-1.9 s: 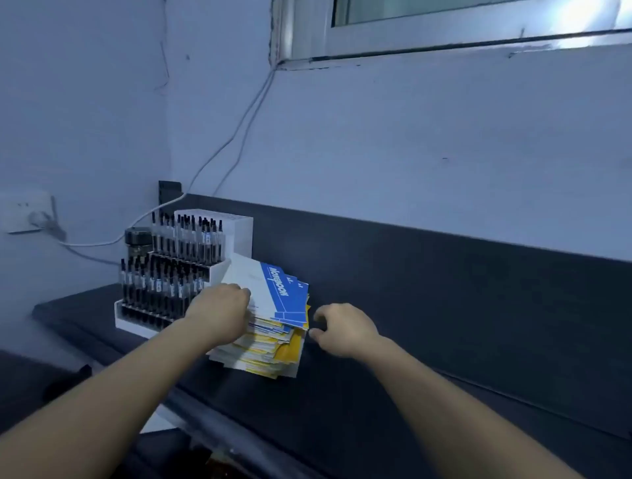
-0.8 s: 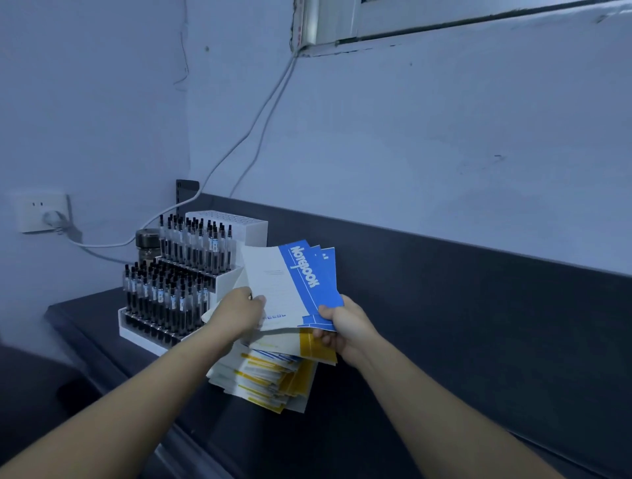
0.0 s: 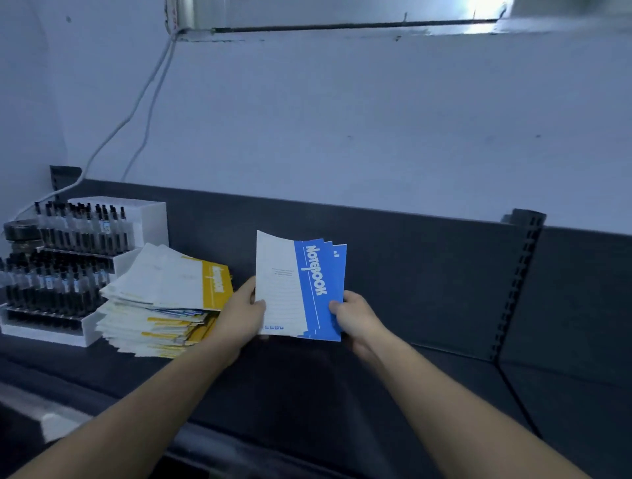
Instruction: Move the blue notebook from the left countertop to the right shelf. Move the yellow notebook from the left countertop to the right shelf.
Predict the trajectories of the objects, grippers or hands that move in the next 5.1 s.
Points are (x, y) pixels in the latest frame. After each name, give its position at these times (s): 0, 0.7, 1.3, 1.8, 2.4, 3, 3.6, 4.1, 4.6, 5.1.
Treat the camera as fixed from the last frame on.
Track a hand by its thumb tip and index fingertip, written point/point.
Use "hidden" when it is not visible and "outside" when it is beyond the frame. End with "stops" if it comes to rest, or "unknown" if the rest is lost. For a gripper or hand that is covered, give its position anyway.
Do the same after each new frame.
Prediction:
blue and white notebooks: (299, 289) outside outside outside outside outside outside hidden hidden hidden
left hand: (261, 299)/(274, 277) (541, 403)/(560, 383) outside outside outside outside outside outside outside (263, 437)/(242, 421)
right hand: (332, 305)/(320, 302) outside outside outside outside outside outside outside outside/(495, 471) (333, 411)/(316, 371)

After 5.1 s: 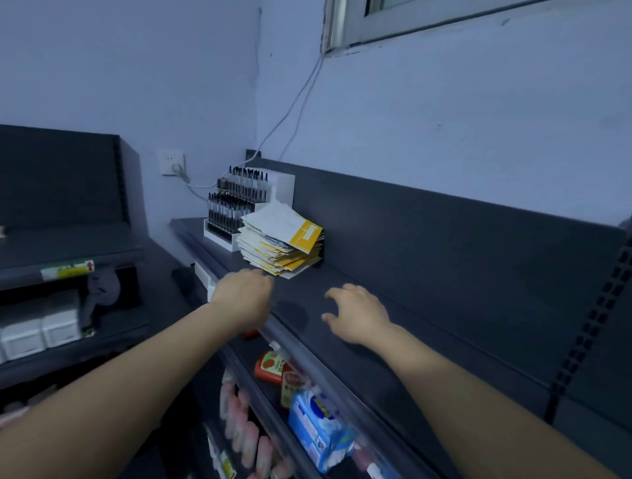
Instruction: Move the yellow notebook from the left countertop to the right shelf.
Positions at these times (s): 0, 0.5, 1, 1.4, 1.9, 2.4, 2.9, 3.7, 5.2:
yellow and white notebooks: (282, 226) (282, 226) (278, 219) (279, 220) (278, 220) (280, 214) (277, 227) (282, 224) (288, 218)
left hand: (270, 296)/(265, 286) (263, 247)/(258, 241) (268, 221)/(259, 218) (270, 217)/(260, 215) (265, 215)/(254, 217) (266, 208)/(253, 211) (262, 215)/(261, 216) (266, 220)/(268, 217) (262, 221)/(276, 210)
right hand: (322, 311)/(326, 289) (296, 261)/(304, 257) (293, 231)/(296, 235) (290, 227)/(297, 228) (289, 227)/(293, 226) (303, 221)/(297, 222) (296, 227)/(296, 234) (301, 230)/(301, 236) (306, 230)/(318, 227)

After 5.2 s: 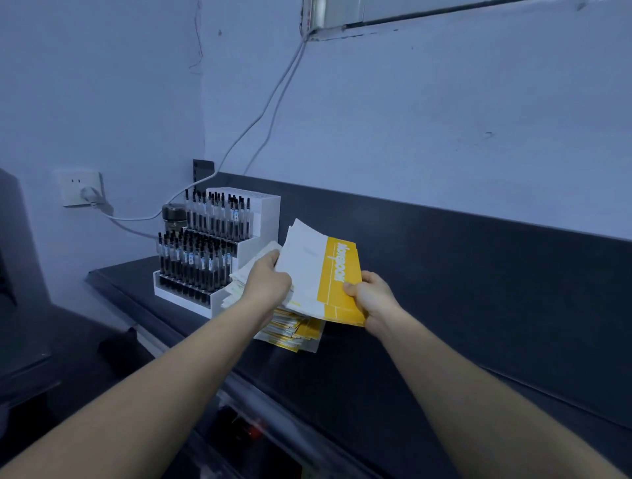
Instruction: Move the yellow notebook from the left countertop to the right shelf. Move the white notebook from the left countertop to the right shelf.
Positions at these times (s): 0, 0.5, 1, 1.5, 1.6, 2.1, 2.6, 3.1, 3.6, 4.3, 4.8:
yellow and white notebooks: (318, 274) (395, 316) outside hidden hidden hidden hidden hidden hidden hidden hidden
left hand: (280, 283)/(296, 262) (343, 305)/(369, 308) (611, 460)/outside outside unknown
right hand: (343, 285)/(351, 275) (433, 327)/(437, 303) outside unknown

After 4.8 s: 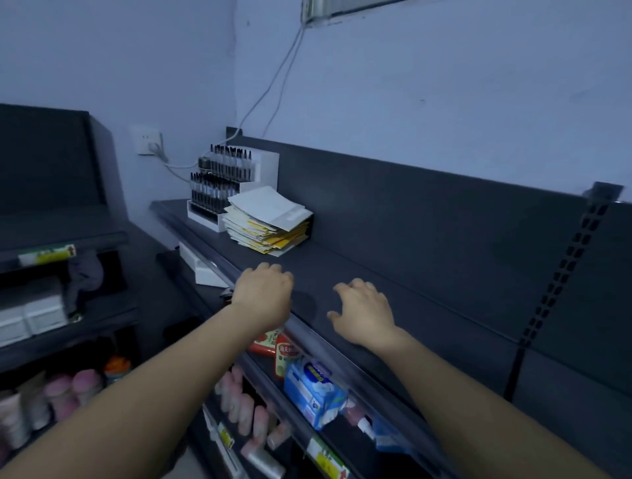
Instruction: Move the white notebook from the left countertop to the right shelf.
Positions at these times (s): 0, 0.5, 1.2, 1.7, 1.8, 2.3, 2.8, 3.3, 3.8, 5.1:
white and grey notebooks: (270, 207) (270, 207) (265, 196) (261, 199) (260, 198) (260, 201) (272, 206) (283, 223) (328, 259) outside
left hand: (287, 291)/(285, 278) (262, 234)/(259, 226) (257, 201)/(248, 198) (255, 204)/(240, 193) (254, 205)/(240, 196) (242, 199)/(240, 200) (252, 205)/(253, 199) (259, 218)/(262, 226) (300, 256)/(292, 262) outside
right hand: (329, 308)/(335, 289) (283, 244)/(293, 232) (274, 215)/(278, 220) (281, 214)/(278, 204) (281, 214)/(279, 202) (280, 214)/(279, 208) (286, 215)/(289, 223) (307, 233)/(305, 234) (360, 277)/(354, 270) outside

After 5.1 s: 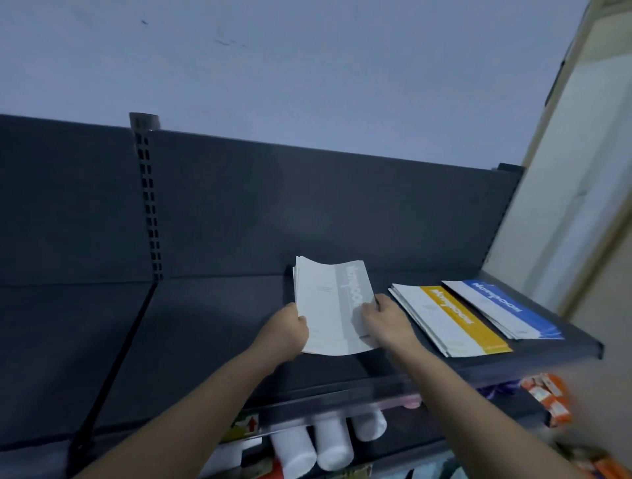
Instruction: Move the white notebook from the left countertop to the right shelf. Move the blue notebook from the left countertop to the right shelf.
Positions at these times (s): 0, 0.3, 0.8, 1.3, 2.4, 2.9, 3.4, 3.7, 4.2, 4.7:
white and grey notebooks: (333, 306) (362, 314) (373, 325) stops
left hand: (297, 315)/(298, 325) (333, 320)/(330, 329) (343, 339)/(337, 347) (275, 323)/(264, 314) outside outside outside outside outside outside
right hand: (367, 303)/(364, 311) (394, 313)/(395, 318) (398, 321)/(397, 322) (328, 314)/(327, 298) outside outside outside outside outside outside

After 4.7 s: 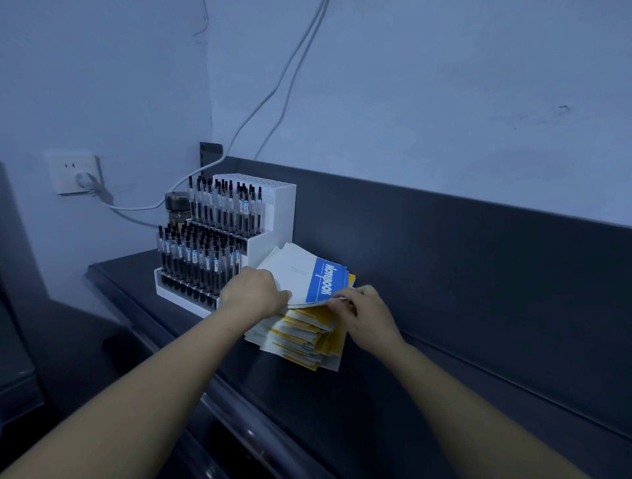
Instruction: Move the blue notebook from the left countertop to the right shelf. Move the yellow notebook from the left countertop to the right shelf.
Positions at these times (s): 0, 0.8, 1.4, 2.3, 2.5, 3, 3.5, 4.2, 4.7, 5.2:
blue and white notebooks: (304, 277) (335, 307) (443, 372) hidden hidden hidden hidden hidden hidden hidden
left hand: (288, 289)/(261, 289) (314, 317)/(311, 325) (419, 415)/(411, 404) unknown
right hand: (329, 297)/(330, 297) (380, 324)/(373, 328) (531, 447)/(517, 434) unknown

